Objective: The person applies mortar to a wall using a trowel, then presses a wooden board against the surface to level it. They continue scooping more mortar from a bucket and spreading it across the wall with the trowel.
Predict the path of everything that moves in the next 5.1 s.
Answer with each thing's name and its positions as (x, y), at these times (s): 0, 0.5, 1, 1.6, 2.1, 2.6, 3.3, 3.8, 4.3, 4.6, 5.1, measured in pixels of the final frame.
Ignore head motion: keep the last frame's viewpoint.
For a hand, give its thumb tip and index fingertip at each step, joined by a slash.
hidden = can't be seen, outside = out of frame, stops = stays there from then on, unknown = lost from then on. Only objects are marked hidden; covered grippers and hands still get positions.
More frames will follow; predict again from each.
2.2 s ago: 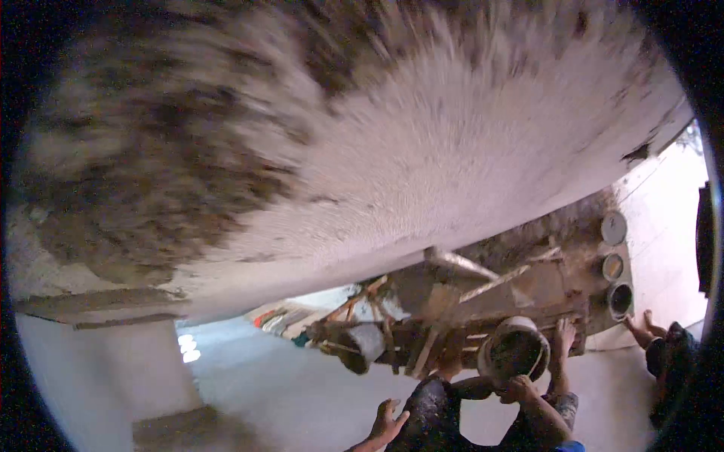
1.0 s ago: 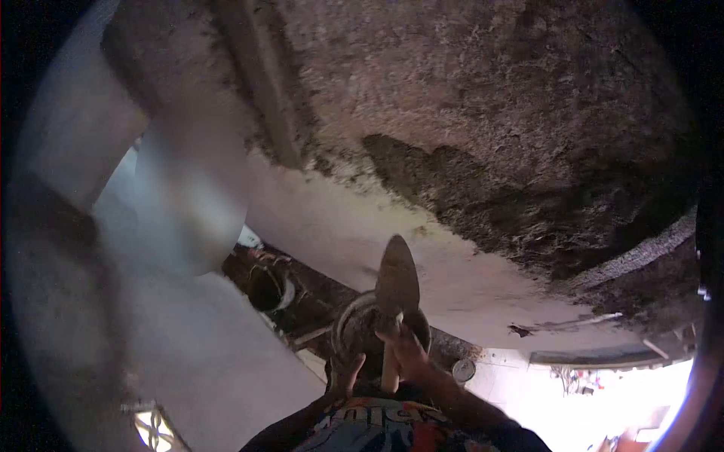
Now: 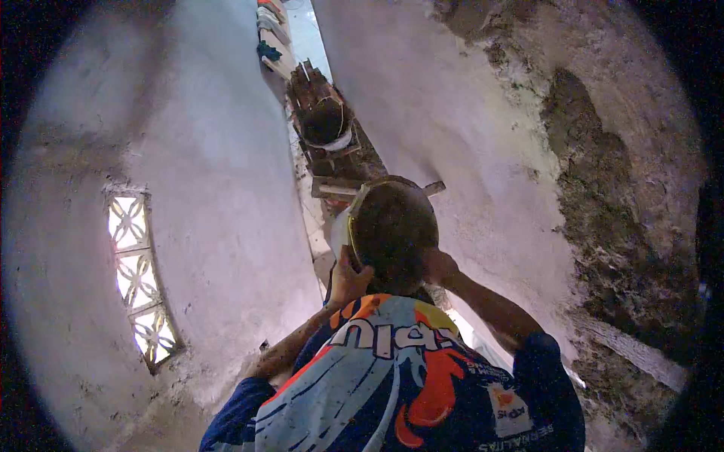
mortar-caked white bucket: (386, 234) (369, 224) (367, 223) (392, 243) (386, 245) (377, 231) (363, 229) (381, 239) (378, 235) (377, 242) (371, 230)
trowel with wooden handle: (405, 254) (392, 235) (590, 128) (416, 271) (435, 226) (405, 255) (604, 98) (404, 236) (402, 253) (400, 239) (585, 193)
left hand: (368, 263)/(357, 250) (347, 252)/(337, 237) (346, 251)/(334, 236) (371, 266)/(361, 252) (371, 275)/(358, 254) (354, 259)/(342, 242) (346, 256)/(334, 240) (366, 268)/(351, 247) (358, 265)/(345, 245) (350, 255)/(340, 239) (356, 254)/(344, 239)
right hand: (421, 262)/(424, 259) (419, 253)/(426, 245) (583, 157)/(576, 159) (429, 279)/(436, 271) (451, 233)/(454, 228) (427, 263)/(435, 258) (586, 142)/(589, 133) (414, 238)/(417, 230) (424, 262)/(432, 259) (434, 254)/(441, 250) (578, 205)/(574, 202)

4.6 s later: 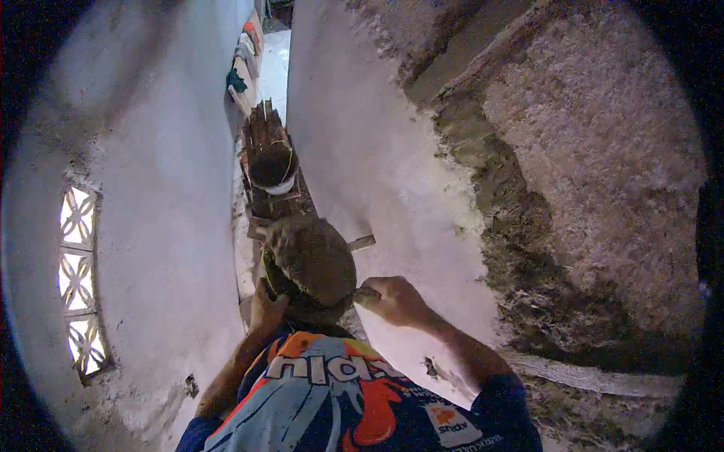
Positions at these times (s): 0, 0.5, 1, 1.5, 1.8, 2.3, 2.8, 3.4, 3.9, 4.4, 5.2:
mortar-caked white bucket: (310, 282) (307, 271) (324, 288) (313, 274) (305, 277) (311, 271) (307, 268) (315, 269) (312, 276) (312, 264) (317, 272)
trowel with wooden handle: (334, 279) (505, 243) (344, 321) (338, 295) (353, 258) (469, 154) (561, 151) (537, 224) (451, 159) (534, 191) (533, 224)
left hand: (285, 292)/(277, 276) (291, 291)/(280, 276) (301, 310)/(291, 292) (290, 298)/(283, 282) (283, 294)/(274, 278) (290, 293)/(282, 278) (292, 288)/(285, 273) (290, 286)/(281, 271) (292, 294)/(282, 280) (292, 284)/(288, 268) (295, 289)/(288, 271)
right hand: (364, 293)/(371, 291) (498, 253)/(495, 251) (347, 331)/(353, 325) (360, 308)/(368, 307) (414, 273)/(408, 266) (488, 163)/(486, 160) (570, 170)/(573, 153) (520, 243)/(514, 239) (458, 179)/(463, 172) (543, 225)/(547, 210) (506, 238)/(512, 222)

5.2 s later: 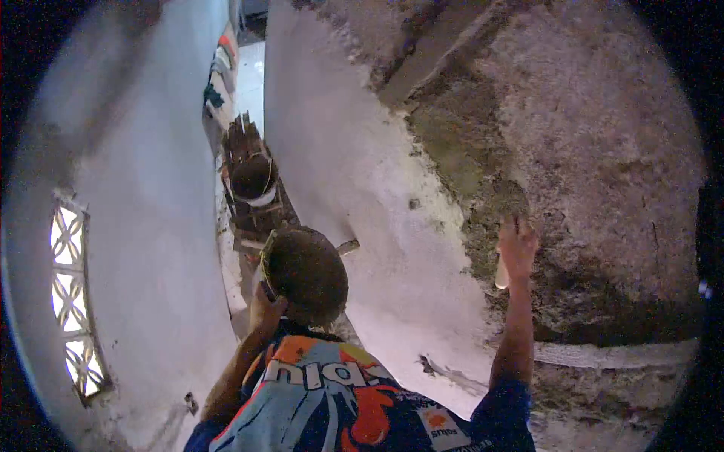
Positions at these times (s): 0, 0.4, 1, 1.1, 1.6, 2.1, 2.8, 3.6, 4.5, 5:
mortar-caked white bucket: (303, 277) (301, 273) (308, 272) (309, 273) (313, 280) (330, 298) (293, 284) (292, 280) (293, 290) (272, 277)
trowel with wooden handle: (511, 212) (468, 214) (525, 220) (445, 247) (460, 285) (344, 315) (321, 281) (329, 281) (315, 276) (321, 220)
left hand: (283, 295)/(275, 279) (281, 292)/(273, 276) (288, 287)/(283, 271) (287, 287)/(282, 273) (297, 299)/(290, 279) (307, 321)/(298, 301) (272, 297)/(257, 282) (271, 303)/(259, 289) (271, 302)/(262, 287) (249, 294)/(239, 287)
right hand: (485, 228)/(490, 212) (483, 226)/(490, 219) (544, 250)/(553, 247) (501, 271)/(505, 262) (465, 312)/(470, 306) (353, 325)/(358, 319) (346, 296)/(356, 290) (349, 302)/(348, 291) (341, 293)/(344, 282) (355, 215)/(347, 214)

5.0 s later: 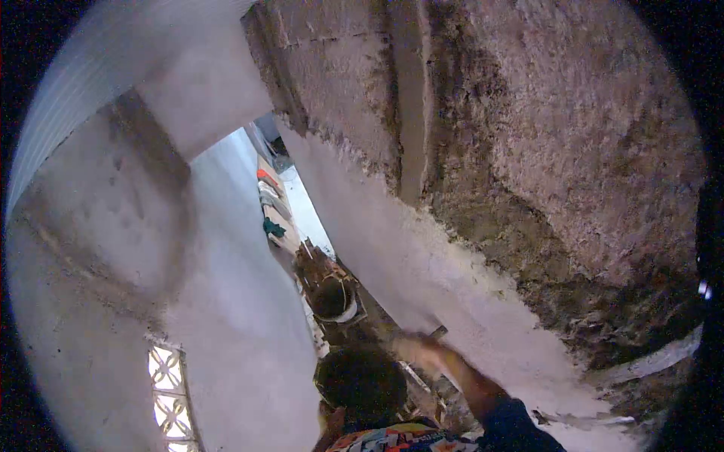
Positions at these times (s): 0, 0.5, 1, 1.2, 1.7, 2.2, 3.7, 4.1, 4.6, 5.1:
mortar-caked white bucket: (360, 384) (395, 382) (390, 383) (382, 386) (382, 392) (380, 389) (383, 379) (380, 382) (383, 375) (376, 379)
trowel with wooden handle: (381, 334) (417, 388) (410, 399) (410, 393) (413, 411) (401, 405) (508, 212) (501, 87) (419, 168) (462, 220)
left hand: (341, 402)/(331, 398) (378, 401)/(368, 389) (375, 405)/(367, 392) (367, 407)/(358, 394) (366, 414)/(359, 405) (359, 415)/(353, 404) (372, 395)/(364, 383) (372, 399)/(366, 386) (369, 391)/(362, 380) (363, 395)/(356, 386)
right hand: (408, 322)/(404, 322) (426, 393)/(426, 387) (422, 416)/(423, 403) (433, 403)/(434, 398) (421, 412)/(419, 407) (410, 417)/(414, 411) (541, 223)/(527, 207) (529, 99)/(534, 96) (499, 203)/(494, 167) (461, 247)/(462, 242)

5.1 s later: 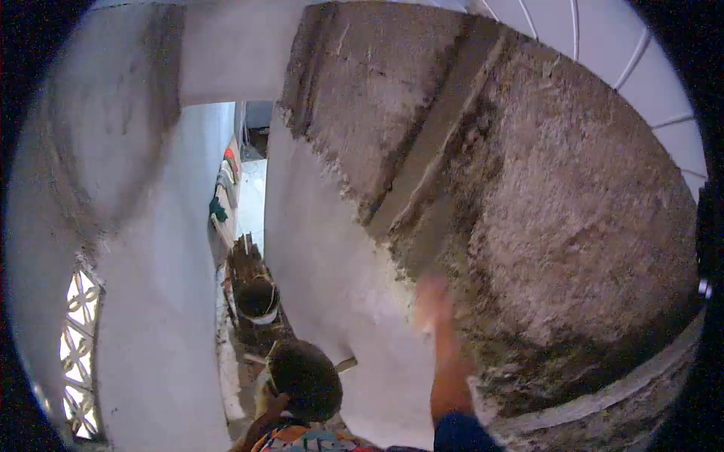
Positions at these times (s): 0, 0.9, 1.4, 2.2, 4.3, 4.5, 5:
mortar-caked white bucket: (302, 381) (327, 390) (313, 391) (309, 382) (283, 380) (253, 372) (207, 358)
trowel with wooden handle: (428, 260) (330, 415) (332, 357) (409, 295) outside outside (357, 405)
left hand: (288, 393)/(280, 383) (313, 408)/(303, 393) (293, 399)/(285, 389) (296, 395)/(288, 384) (260, 390)/(253, 388) (233, 387)/(227, 382) (190, 360)/(184, 355)
right hand: (420, 281)/(421, 278) (340, 426)/(339, 417) (356, 370)/(364, 366) (427, 305)/(431, 303) outside outside (354, 418)/(356, 422)

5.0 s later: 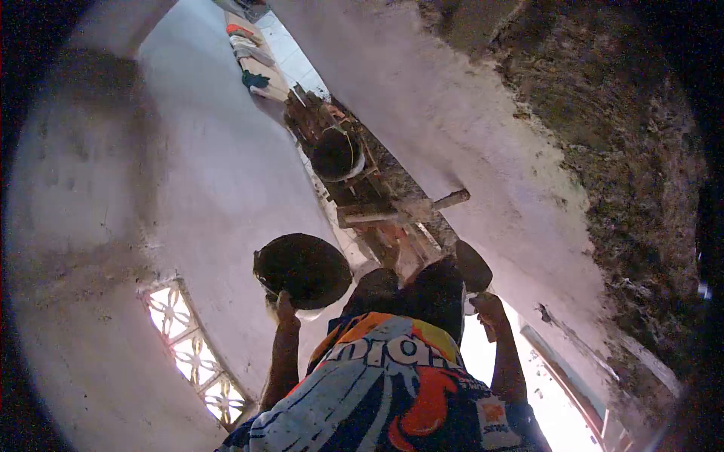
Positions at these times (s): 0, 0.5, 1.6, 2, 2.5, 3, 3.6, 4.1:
mortar-caked white bucket: (302, 273) (360, 209) (410, 148) (417, 154) (425, 167) (436, 178) (424, 155) (443, 167)
trowel with wooden handle: (475, 279) (472, 275) (384, 181) (437, 201) (381, 193) (432, 208) outside (452, 171)
left hand: (285, 289)/(279, 284) (328, 211)/(323, 203) (392, 131)/(392, 127) (402, 130)/(403, 127) (406, 140)/(414, 135) (419, 144)/(420, 138) (408, 125)/(410, 117) (430, 130)/(436, 126)
right hand: (472, 299)/(475, 302) (463, 296)/(466, 291) (376, 217)/(379, 208) (410, 217)/(413, 222) (369, 220)/(369, 221) (403, 229)/(398, 231) (567, 423)/(557, 432) (416, 188)/(429, 186)

